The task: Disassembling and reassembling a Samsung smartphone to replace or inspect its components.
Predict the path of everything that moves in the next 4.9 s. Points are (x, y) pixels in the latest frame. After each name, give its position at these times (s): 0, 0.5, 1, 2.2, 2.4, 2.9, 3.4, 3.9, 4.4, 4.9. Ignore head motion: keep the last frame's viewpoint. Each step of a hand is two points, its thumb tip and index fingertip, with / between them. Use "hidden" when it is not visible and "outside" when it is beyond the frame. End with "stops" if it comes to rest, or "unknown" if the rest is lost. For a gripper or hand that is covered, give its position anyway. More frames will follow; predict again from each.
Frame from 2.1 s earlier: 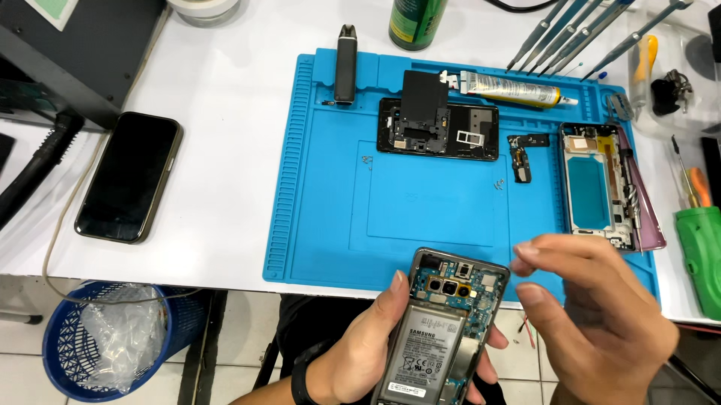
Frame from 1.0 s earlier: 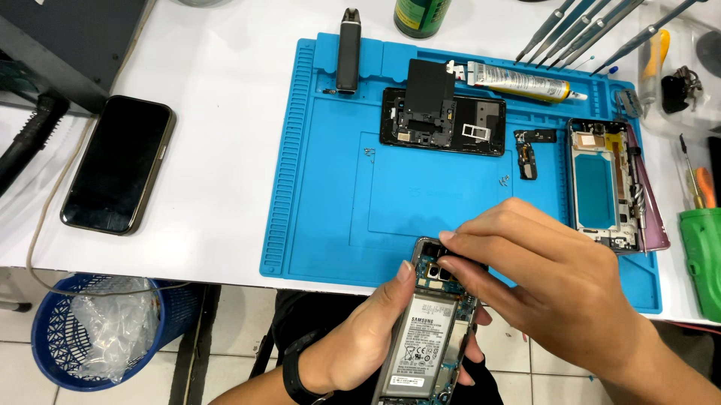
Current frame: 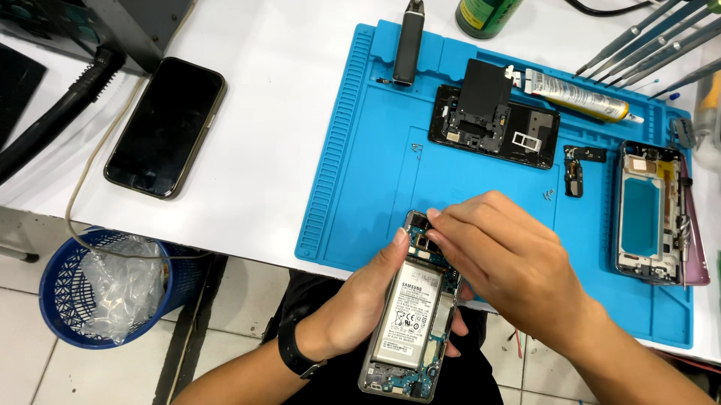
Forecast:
opened Samsung phone with exposed battery: (413, 307) (414, 313) (422, 328) (422, 329) (423, 329) (423, 329) (429, 335) (445, 359) (461, 373) (474, 343)
small black camera module: (419, 220) (419, 226) (417, 241) (425, 239) (438, 232) (433, 220) (380, 151) stops
left hand: (403, 228)/(467, 294) (411, 229)/(469, 300) (415, 259)/(412, 294) (419, 257)/(421, 290) (421, 258)/(420, 292) (420, 257)/(429, 292) (421, 268)/(421, 311) (446, 301)/(441, 337) (478, 355)/(499, 318) (497, 321)/(493, 268)
right hand: (431, 237)/(433, 227) (435, 239)/(436, 230) (435, 257)/(434, 240) (446, 245)/(439, 235) (446, 233)/(445, 234) (448, 208)/(446, 224) (395, 142)/(396, 161) (411, 141)/(412, 165) (543, 289)/(528, 277) (536, 332)/(520, 312)

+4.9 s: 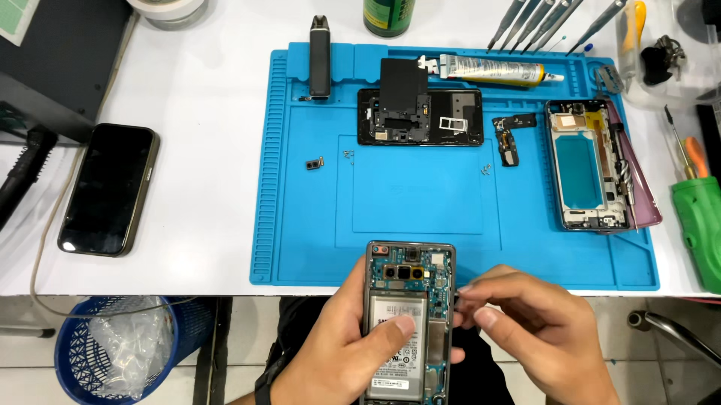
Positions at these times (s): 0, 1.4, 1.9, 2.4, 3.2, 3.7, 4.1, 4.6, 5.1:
opened Samsung phone with exposed battery: (408, 335) (351, 270) (320, 235) (327, 242) (309, 237) (303, 230) (301, 232) (300, 235) (298, 245)
silver precision screwdriver: (623, 178) (623, 178) (623, 178) (629, 177) (553, 246) (519, 261) (440, 282) stops
left hand: (417, 310)/(424, 258) (343, 241)/(351, 208) (307, 227)/(325, 191) (326, 249)/(340, 186) (239, 219)/(314, 170) (243, 214)/(307, 166) (241, 225)/(309, 174) (244, 231)/(312, 181) (248, 257)/(309, 196)
right hand: (479, 310)/(463, 294) (482, 318)/(470, 301) (675, 192)/(674, 177) (633, 184)/(637, 162) (544, 271)/(577, 194) (521, 268)/(522, 259) (439, 291)/(446, 280) (437, 294)/(440, 281) (432, 290)/(443, 300)

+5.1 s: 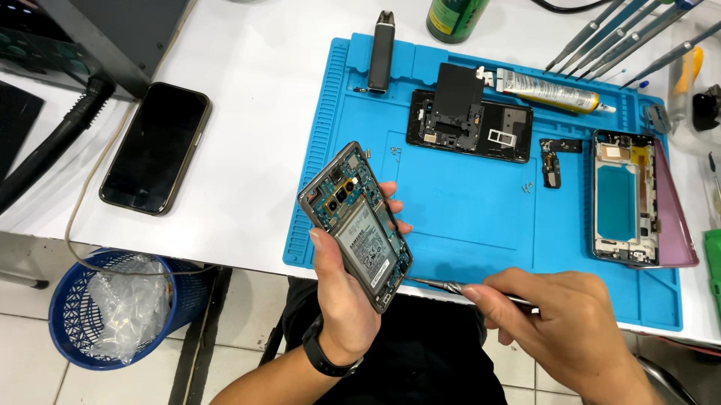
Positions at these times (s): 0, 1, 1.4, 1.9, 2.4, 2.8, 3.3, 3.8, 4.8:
opened Samsung phone with exposed battery: (357, 228) (368, 242) (371, 245) (361, 234) (354, 228) (361, 240) (357, 232) stops
silver precision screwdriver: (482, 294) (493, 294) (486, 296) (482, 294) (469, 306) (478, 290) (471, 299) (477, 298) (463, 303)
left hand: (313, 231)/(370, 183) (331, 270)/(358, 191) (334, 275)/(355, 188) (327, 254)/(374, 192) (313, 234)/(363, 179) (327, 262)/(374, 198) (318, 251)/(371, 190) (307, 239)/(368, 186) (309, 241)/(379, 192)
right hand: (472, 295)/(480, 307) (478, 298)/(469, 291) (457, 279)/(479, 332) (453, 297)/(491, 317) (451, 305)/(476, 307) (453, 267)/(474, 319) (450, 308)/(485, 313) (444, 301)/(476, 300) (443, 314)/(462, 303)

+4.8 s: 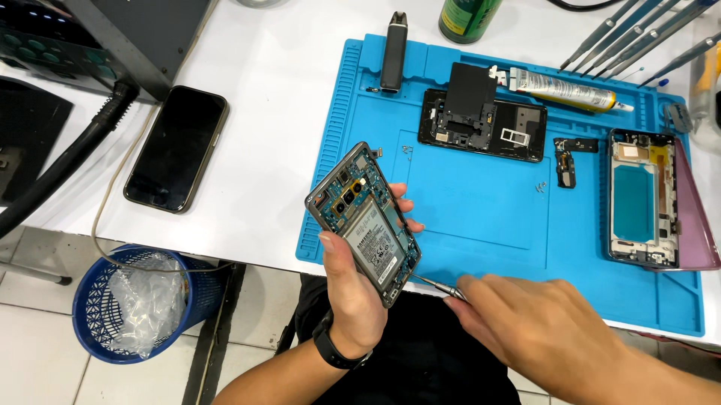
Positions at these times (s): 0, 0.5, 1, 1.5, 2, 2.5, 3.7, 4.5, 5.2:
silver precision screwdriver: (473, 299) (477, 294) (484, 290) (482, 297) (482, 296) (482, 292) (479, 293) (482, 297) (487, 297)
left hand: (322, 235)/(390, 189) (329, 242)/(383, 185) (334, 249)/(387, 189) (331, 244)/(385, 187) stops
right hand: (453, 310)/(472, 300) (459, 299)/(468, 309) (462, 277)/(491, 327) (454, 301)/(472, 296) (455, 305)/(472, 293) (462, 301)/(463, 283) (465, 301)/(466, 289) (465, 308)/(455, 284) (467, 301)/(458, 285)

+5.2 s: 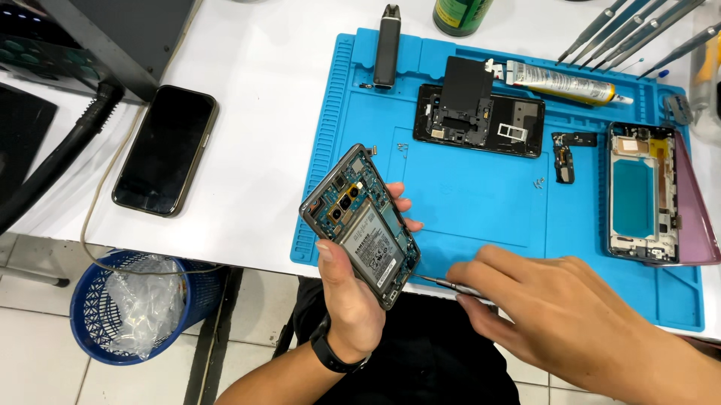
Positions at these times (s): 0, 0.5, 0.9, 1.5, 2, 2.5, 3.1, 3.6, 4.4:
opened Samsung phone with exposed battery: (362, 227) (363, 227) (362, 227) (347, 217) (311, 202) (311, 204) (313, 203) stops
silver precision screwdriver: (484, 297) (485, 293) (485, 294) (490, 263) (444, 207) (444, 211) (458, 220) (447, 218) (457, 291)
left hand: (322, 246)/(378, 183) (323, 243)/(376, 183) (323, 245)/(376, 183) (305, 231)/(357, 169) (263, 217)/(314, 155) (264, 215)/(319, 157) (266, 213)/(319, 155) (266, 212)/(318, 155) (270, 217)/(323, 158)
right hand: (464, 301)/(455, 285) (462, 305)/(449, 273) (462, 304)/(450, 273) (488, 283)/(462, 251) (445, 214)/(410, 182) (438, 217)/(398, 181) (451, 226)/(411, 186) (441, 222)/(397, 186) (436, 299)/(418, 274)

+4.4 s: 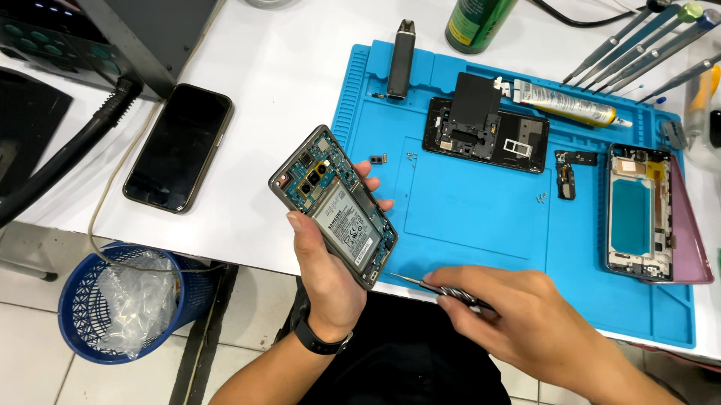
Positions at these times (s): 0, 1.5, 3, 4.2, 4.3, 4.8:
opened Samsung phone with exposed battery: (335, 208) (346, 215) (353, 222) stops
silver precision screwdriver: (465, 298) (464, 290) (455, 283) (460, 279) (460, 280) (455, 286)
left hand: (291, 217)/(341, 162) (309, 235)/(350, 173) (321, 252)/(360, 185) stops
right hand: (444, 306)/(426, 281) (431, 287)/(419, 278) (428, 288)/(463, 293) (431, 283)/(456, 296) (429, 287)/(456, 296) (428, 295)/(451, 294)

